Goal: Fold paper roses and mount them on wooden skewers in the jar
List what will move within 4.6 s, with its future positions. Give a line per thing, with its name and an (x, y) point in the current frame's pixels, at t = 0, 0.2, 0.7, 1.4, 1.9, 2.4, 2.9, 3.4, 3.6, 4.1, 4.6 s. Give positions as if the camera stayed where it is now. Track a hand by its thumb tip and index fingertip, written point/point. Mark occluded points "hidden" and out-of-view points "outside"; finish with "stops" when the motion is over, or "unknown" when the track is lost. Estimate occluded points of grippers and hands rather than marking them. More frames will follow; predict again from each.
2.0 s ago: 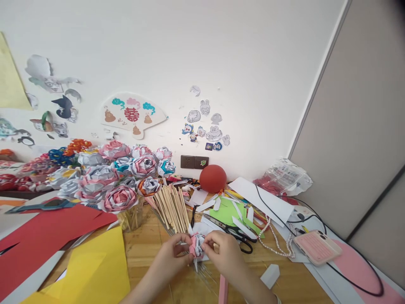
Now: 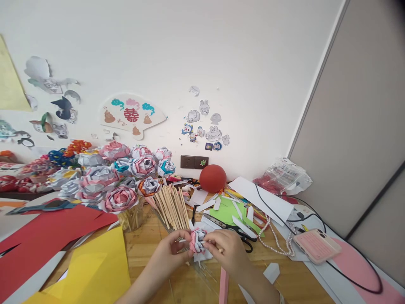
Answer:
left hand: (198, 251)/(189, 246) (197, 251)/(189, 245) (198, 251)/(189, 245) (195, 251)/(197, 253) (187, 232)/(188, 223) (193, 239)/(189, 242) (191, 237)/(187, 244) stops
right hand: (205, 243)/(202, 246) (205, 242)/(204, 247) (210, 241)/(207, 242) (210, 237)/(210, 242) (207, 238)/(207, 242) (210, 239)/(209, 246) (209, 238)/(206, 243) (209, 237)/(204, 243) (206, 241)/(204, 242) (206, 242)/(205, 242) (207, 238)/(202, 245)

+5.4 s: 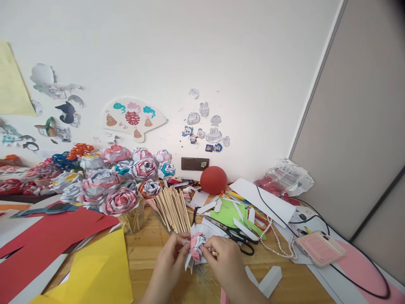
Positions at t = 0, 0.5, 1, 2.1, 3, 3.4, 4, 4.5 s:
right hand: (206, 244)/(206, 254) (207, 242)/(204, 246) (207, 246)/(205, 253) (210, 242)/(207, 244) (209, 237)/(209, 241) (212, 240)/(207, 244) (210, 241)/(208, 247) (206, 242)/(210, 234)

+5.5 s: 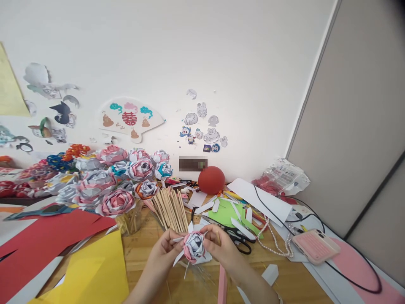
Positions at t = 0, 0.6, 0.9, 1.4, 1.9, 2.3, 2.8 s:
pink and white paper rose: (194, 246) (193, 244) (194, 246) (196, 250) (196, 252) (191, 237) (196, 244)
left hand: (188, 241)/(180, 247) (189, 241)/(180, 247) (188, 241)/(180, 246) (191, 244)/(186, 249) (192, 245)/(188, 253) (184, 239)/(176, 244) (192, 246)/(186, 237)
right hand: (203, 241)/(201, 235) (198, 250)/(199, 234) (200, 247)/(199, 236) (198, 251)/(199, 239) (196, 253)/(199, 241) (208, 230)/(204, 226) (207, 230)/(207, 240)

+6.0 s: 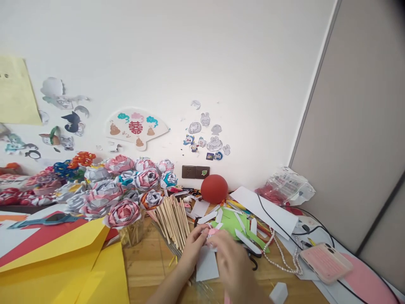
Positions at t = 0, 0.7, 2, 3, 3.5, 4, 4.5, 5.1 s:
pink and white paper rose: (211, 237) (214, 253) (206, 295) (207, 285) (210, 254) (205, 254) (203, 251) (201, 246)
left hand: (210, 230)/(211, 230) (213, 242)/(209, 249) (208, 272)/(203, 275) (210, 260)/(206, 264) (217, 271)/(197, 221) (204, 262)/(206, 234) (202, 254)/(203, 235) (198, 247)/(199, 231)
right hand: (220, 239)/(211, 238) (223, 241)/(219, 240) (211, 274)/(210, 268) (217, 265)/(212, 267) (219, 242)/(217, 240) (215, 244)/(214, 245) (216, 248)/(207, 240) (216, 242)/(209, 230)

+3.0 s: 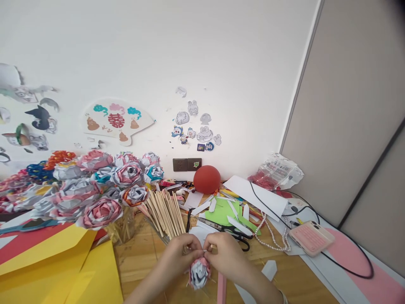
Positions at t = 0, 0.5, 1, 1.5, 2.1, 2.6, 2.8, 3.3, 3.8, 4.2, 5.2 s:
pink and white paper rose: (199, 272) (201, 243) (197, 243) (194, 241) (192, 237) (194, 239) (193, 238) (203, 250) (207, 256) (203, 272) (201, 252)
left hand: (201, 249)/(198, 253) (208, 258)/(188, 213) (197, 250)/(197, 224) (194, 244)/(194, 226) (190, 238)/(189, 222) (194, 240)/(192, 224) (191, 240)/(191, 222) (198, 255)/(205, 235) (205, 245)/(210, 240) (206, 249)/(200, 253) (196, 233)/(201, 229)
right hand: (208, 252)/(204, 255) (210, 230)/(208, 229) (206, 234)/(205, 234) (206, 237)/(198, 231) (205, 232)/(200, 221) (206, 238)/(197, 226) (207, 237)/(197, 228) (209, 233)/(206, 229) (210, 239)/(210, 236) (206, 252)/(208, 246) (209, 237)/(211, 239)

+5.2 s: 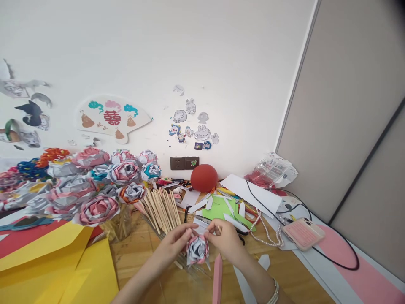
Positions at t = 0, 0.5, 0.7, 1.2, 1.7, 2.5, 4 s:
pink and white paper rose: (197, 249) (197, 236) (197, 239) (188, 235) (187, 233) (196, 242) (200, 275)
left hand: (193, 230)/(198, 227) (203, 254)/(193, 215) (198, 250)/(195, 219) (193, 237)/(186, 217) (195, 239)/(188, 215) (197, 252)/(201, 225) (201, 256)/(197, 258)
right hand: (205, 234)/(207, 236) (203, 226)/(204, 226) (205, 229)/(205, 232) (200, 231)/(193, 226) (200, 233)/(194, 225) (205, 224)/(202, 223) (201, 255)/(201, 250)

